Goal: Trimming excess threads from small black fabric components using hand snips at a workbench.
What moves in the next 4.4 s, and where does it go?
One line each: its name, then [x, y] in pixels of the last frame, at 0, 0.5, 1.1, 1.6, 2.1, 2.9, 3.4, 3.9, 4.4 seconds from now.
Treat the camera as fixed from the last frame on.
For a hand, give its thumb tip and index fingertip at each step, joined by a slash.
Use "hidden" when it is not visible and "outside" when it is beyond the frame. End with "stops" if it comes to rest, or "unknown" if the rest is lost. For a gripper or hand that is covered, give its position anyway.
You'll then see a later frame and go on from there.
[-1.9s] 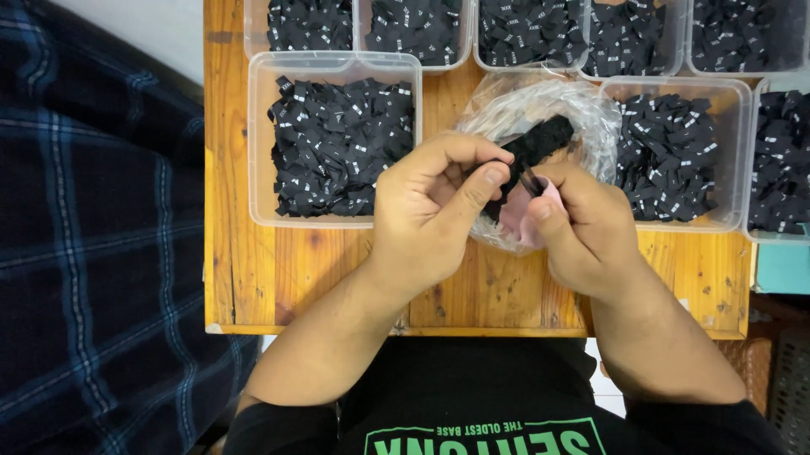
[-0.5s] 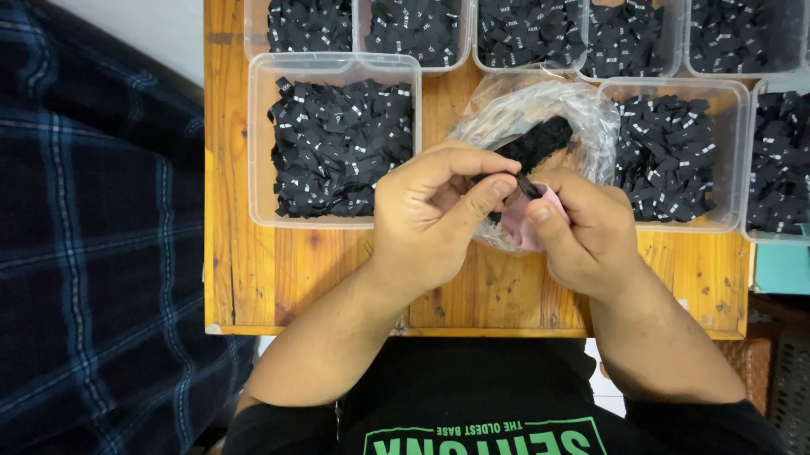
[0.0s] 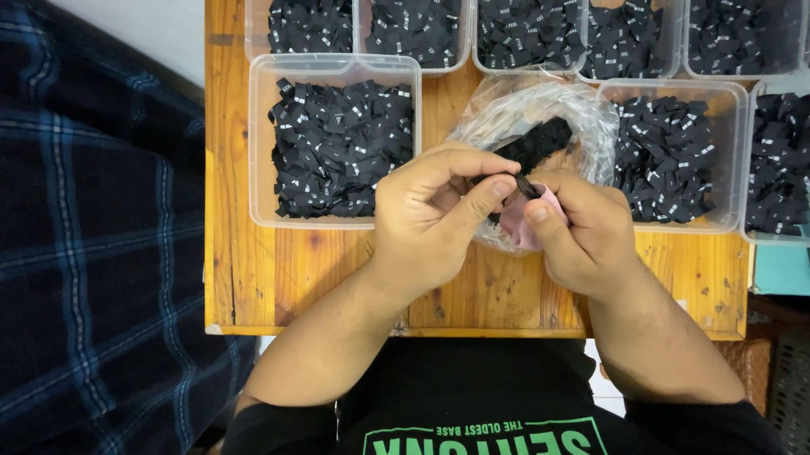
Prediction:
thread snips with pink wrapped handle: [537, 202] [538, 203] [539, 203] [540, 203] [540, 204] [541, 203] [543, 204] [566, 210] [579, 209]
small black fabric piece: [516, 176] [519, 178] [520, 179] [520, 179] [518, 179] [521, 179] [523, 181] [523, 193] [521, 198]
left hand: [508, 181]/[512, 168] [511, 185]/[514, 170] [511, 188]/[515, 172] [511, 188]/[515, 173] [509, 185]/[513, 170] [512, 191]/[517, 173] [514, 194]/[518, 176] [510, 199]/[521, 184] [516, 202]/[518, 189]
right hand: [535, 205]/[514, 207] [540, 206]/[517, 210] [540, 205]/[517, 207] [542, 205]/[515, 209] [539, 206]/[514, 203] [540, 208]/[514, 208] [536, 212]/[515, 214] [527, 221]/[534, 195] [529, 206]/[540, 194]

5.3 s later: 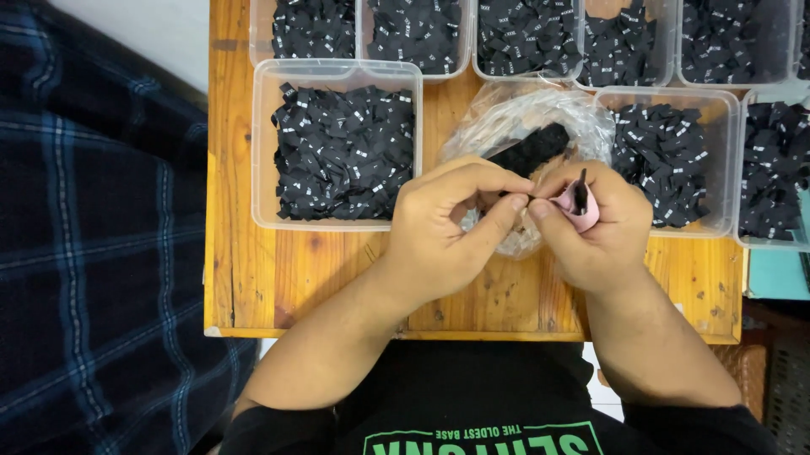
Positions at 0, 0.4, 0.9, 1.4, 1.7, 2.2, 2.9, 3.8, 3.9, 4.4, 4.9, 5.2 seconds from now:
thread snips with pink wrapped handle: [578, 206] [586, 208] [590, 208] [592, 211] [596, 211] [593, 211] [586, 212] stops

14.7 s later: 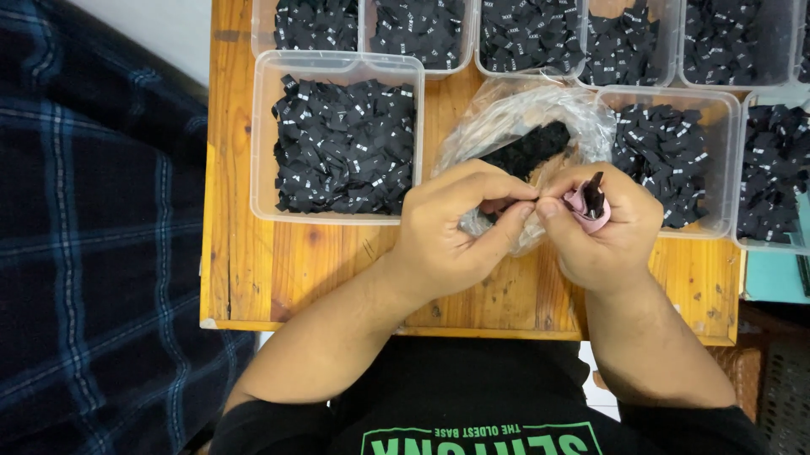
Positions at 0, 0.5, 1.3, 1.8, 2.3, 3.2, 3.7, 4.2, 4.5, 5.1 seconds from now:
thread snips with pink wrapped handle: [590, 207] [583, 215] [581, 220] [579, 218] [577, 215] [578, 217] [578, 212] [579, 217] [578, 219] [569, 216]
left hand: [527, 201]/[535, 195] [524, 202]/[530, 200] [526, 206]/[527, 208] [523, 202]/[527, 205] [522, 201]/[528, 203] [520, 202]/[524, 205] [520, 199]/[525, 199] [520, 199]/[525, 202] [521, 200]/[526, 203] [508, 193]/[515, 196]
right hand: [544, 194]/[549, 197] [537, 205]/[546, 205] [535, 210]/[544, 211] [535, 207]/[543, 207] [533, 205]/[542, 203] [530, 208]/[542, 203] [536, 199]/[540, 197] [533, 202]/[541, 205] [534, 204]/[541, 210] [576, 232]/[538, 197]

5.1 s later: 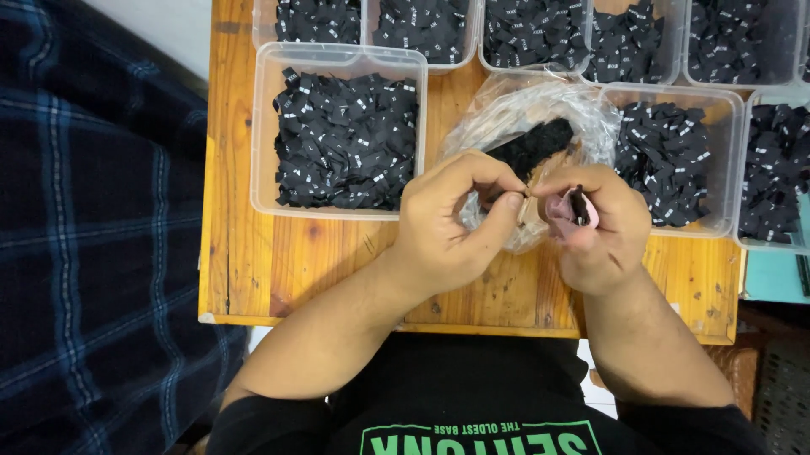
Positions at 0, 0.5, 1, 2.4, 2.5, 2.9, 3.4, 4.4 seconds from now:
thread snips with pink wrapped handle: [573, 212] [561, 207] [547, 213] stops
small black fabric piece: [524, 193] [516, 187] [508, 183] [508, 184] [510, 183] [513, 188] [515, 191] [516, 194]
left hand: [512, 189]/[519, 192] [506, 187]/[511, 183] [498, 185]/[502, 182] [495, 184]/[505, 191] [498, 184]/[507, 191] [499, 188]/[510, 188] [502, 191]/[512, 191] [503, 197]/[511, 193]
right hand: [580, 229]/[541, 193] [571, 221]/[537, 191] [542, 228]/[529, 186] [529, 209]/[543, 183] [526, 212]/[540, 184] [526, 214]/[540, 184] stops

